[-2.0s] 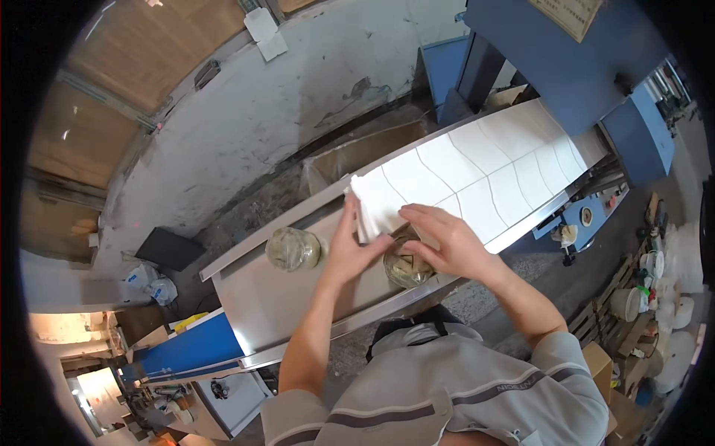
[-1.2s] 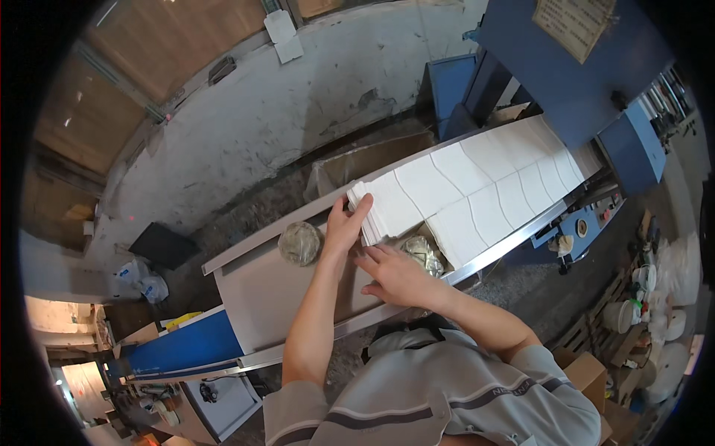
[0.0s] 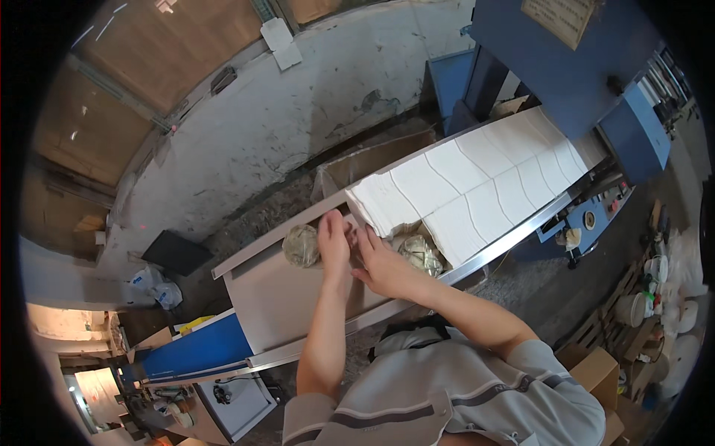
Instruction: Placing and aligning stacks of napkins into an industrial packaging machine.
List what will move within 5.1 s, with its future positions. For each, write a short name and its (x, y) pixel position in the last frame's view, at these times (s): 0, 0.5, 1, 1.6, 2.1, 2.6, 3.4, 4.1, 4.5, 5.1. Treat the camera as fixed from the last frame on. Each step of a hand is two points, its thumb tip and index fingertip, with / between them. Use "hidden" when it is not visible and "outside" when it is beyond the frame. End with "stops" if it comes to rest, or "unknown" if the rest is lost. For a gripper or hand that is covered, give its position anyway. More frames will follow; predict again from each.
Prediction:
tape-wrapped cylindrical weight: (302, 245) (302, 245) (302, 245) (302, 245) (302, 245) (307, 241) (317, 234) (516, 182) (520, 208) (514, 223)
stack of white napkins with gold logo: (373, 209) (370, 217) (372, 211) (387, 209) (386, 208) (302, 237) (244, 312) stops
stack of white napkins with gold logo: hidden hidden hidden hidden hidden hidden hidden (395, 196) (386, 203) (409, 190)
left hand: (339, 209)/(343, 208) (355, 203)/(348, 197) (358, 197)/(354, 190) (401, 189)/(354, 176) (391, 193)/(357, 180) (270, 259)/(266, 229) (296, 249)/(318, 247) (378, 207)/(373, 203) (363, 202)/(379, 208) (419, 173)/(374, 169)
right hand: (359, 272)/(364, 233) (372, 294)/(371, 271) (380, 268)/(378, 259) (373, 328)/(365, 313) (382, 281)/(378, 270) (381, 208)/(383, 196) (324, 256)/(327, 205) (551, 189)/(522, 168) (553, 211)/(521, 195) (543, 227)/(507, 207)

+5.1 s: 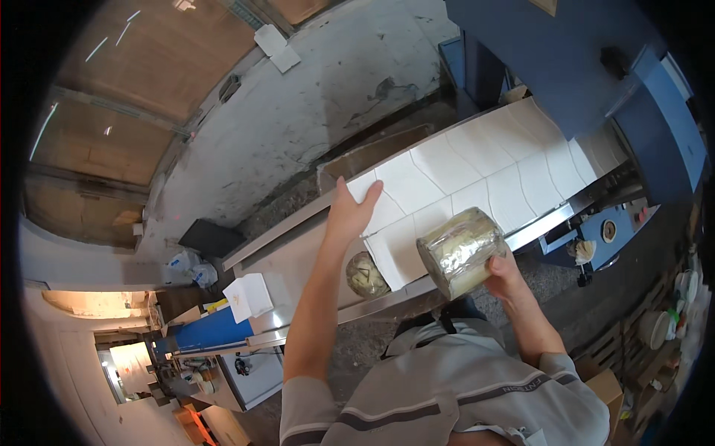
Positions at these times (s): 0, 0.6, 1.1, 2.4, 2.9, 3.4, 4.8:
tape-wrapped cylindrical weight: (461, 252) (395, 254) (359, 229) (470, 241) (412, 256) (440, 255) (435, 263)
stack of white napkins with gold logo: (375, 201) (368, 194) (299, 260) (267, 276) stops
stack of white napkins with gold logo: hidden hidden hidden (401, 191) (294, 248) stops
left hand: (380, 186)/(344, 179) (371, 198)/(342, 178) (265, 275)/(258, 264) (393, 183)/(367, 167) (318, 234)/(303, 217) (365, 215)/(368, 224) (335, 216)/(328, 195)
right hand: (494, 262)/(468, 228) (427, 241)/(403, 227) (408, 195)/(396, 191) (501, 235)/(463, 217) (462, 238)/(435, 219) (479, 247)/(446, 228) (476, 253)/(446, 231)

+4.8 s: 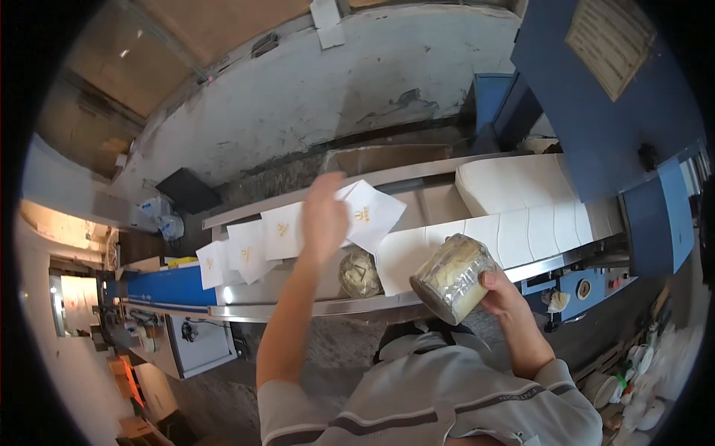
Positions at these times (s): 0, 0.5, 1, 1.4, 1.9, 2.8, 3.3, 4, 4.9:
tape-wrapped cylindrical weight: (455, 278) (463, 286) (502, 287) (511, 285) (487, 282) (514, 285) (502, 236) (483, 180) (510, 187)
stack of white napkins with gold logo: hidden (480, 186) (505, 192) (495, 193) (421, 197) (385, 197) stops
stack of white napkins with gold logo: hidden hidden hidden hidden (518, 183) (530, 183) (530, 186) (374, 114) (443, 372)
left hand: (345, 204)/(345, 182) (393, 214)/(384, 211) (505, 177)/(458, 148) (494, 177)/(457, 149) (398, 194)/(387, 174) (533, 163)/(494, 160) (525, 172)/(505, 174) (303, 137)/(308, 116) (408, 362)/(430, 319)
right hand: (489, 277)/(455, 250) (493, 288)/(462, 258) (527, 294)/(496, 257) (537, 292)/(500, 258) (522, 284)/(486, 251) (536, 294)/(509, 256) unknown

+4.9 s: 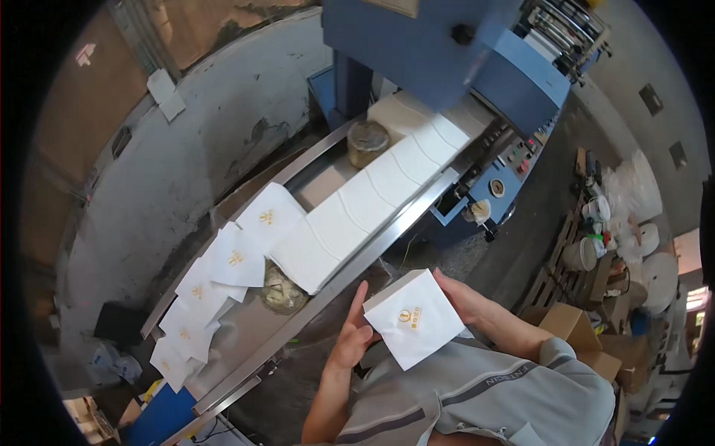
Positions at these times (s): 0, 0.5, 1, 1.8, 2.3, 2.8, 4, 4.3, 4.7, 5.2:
stack of white napkins with gold logo: (412, 318) (485, 331) (479, 343) (539, 264) (551, 253) (553, 245) (524, 272) (528, 265) (528, 268) (529, 276)
small black control dial: hidden hidden hidden (562, 159) (546, 153) (540, 153) (529, 156) stops
left hand: (377, 332)/(371, 288) (455, 322)/(419, 314) (273, 305)/(262, 303) (495, 286)/(481, 273) (526, 283)/(512, 281) (531, 275)/(518, 274) (511, 297)/(493, 300) (516, 289)/(498, 292) (515, 294)/(499, 298) (511, 303)/(496, 307)
right hand: (437, 268)/(408, 285) (475, 316)/(460, 311) (485, 329)/(472, 317) (518, 265)/(501, 252) (527, 161)/(529, 158) (526, 160)/(527, 157) (532, 120)/(528, 122) (531, 131)/(535, 126) (531, 131)/(535, 128) (530, 121)/(526, 127)

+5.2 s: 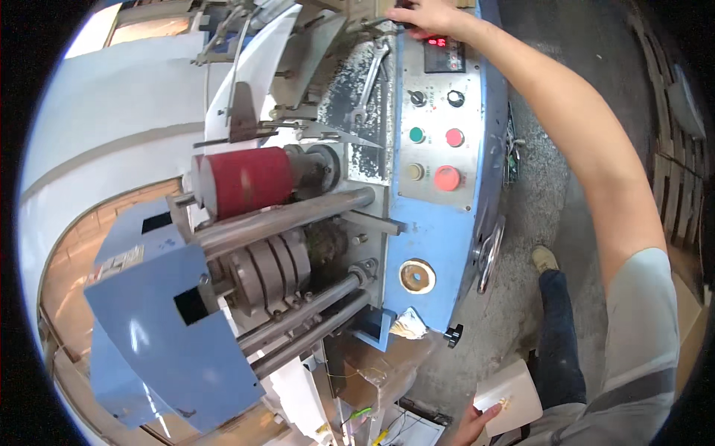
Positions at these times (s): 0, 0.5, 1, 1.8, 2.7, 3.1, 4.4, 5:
stack of white napkins with gold logo: (507, 399) (483, 425) outside outside outside outside outside hidden
black star adjustment knob: (403, 9) (395, 31) hidden hidden hidden hidden hidden hidden
left hand: (500, 408)/(496, 397) (484, 420)/(480, 405) outside outside outside outside outside (339, 444)/(342, 436)
right hand: (389, 15)/(404, 25) (513, 228)/(511, 211) outside outside outside outside outside outside/(326, 441)

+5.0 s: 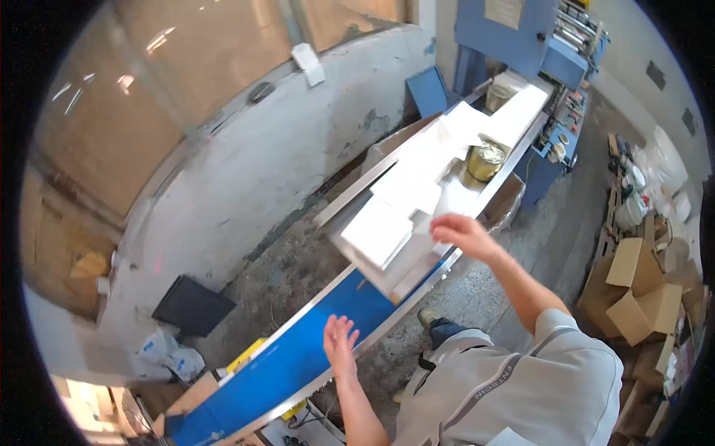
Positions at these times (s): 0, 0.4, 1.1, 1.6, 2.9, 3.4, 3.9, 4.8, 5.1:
stack of white napkins with gold logo: (375, 233) (375, 233) (369, 251) (348, 332) outside outside outside outside outside
stack of white napkins with gold logo: (466, 120) (470, 120) (460, 130) (454, 129) hidden hidden hidden hidden hidden
left hand: (341, 324)/(338, 317) (344, 275)/(342, 276) (354, 270)/(353, 274) (333, 359)/(330, 344) outside outside outside outside outside
right hand: (440, 233)/(434, 226) (466, 103)/(475, 102) (447, 115)/(451, 115) (370, 281)/(359, 283) outside outside outside outside outside

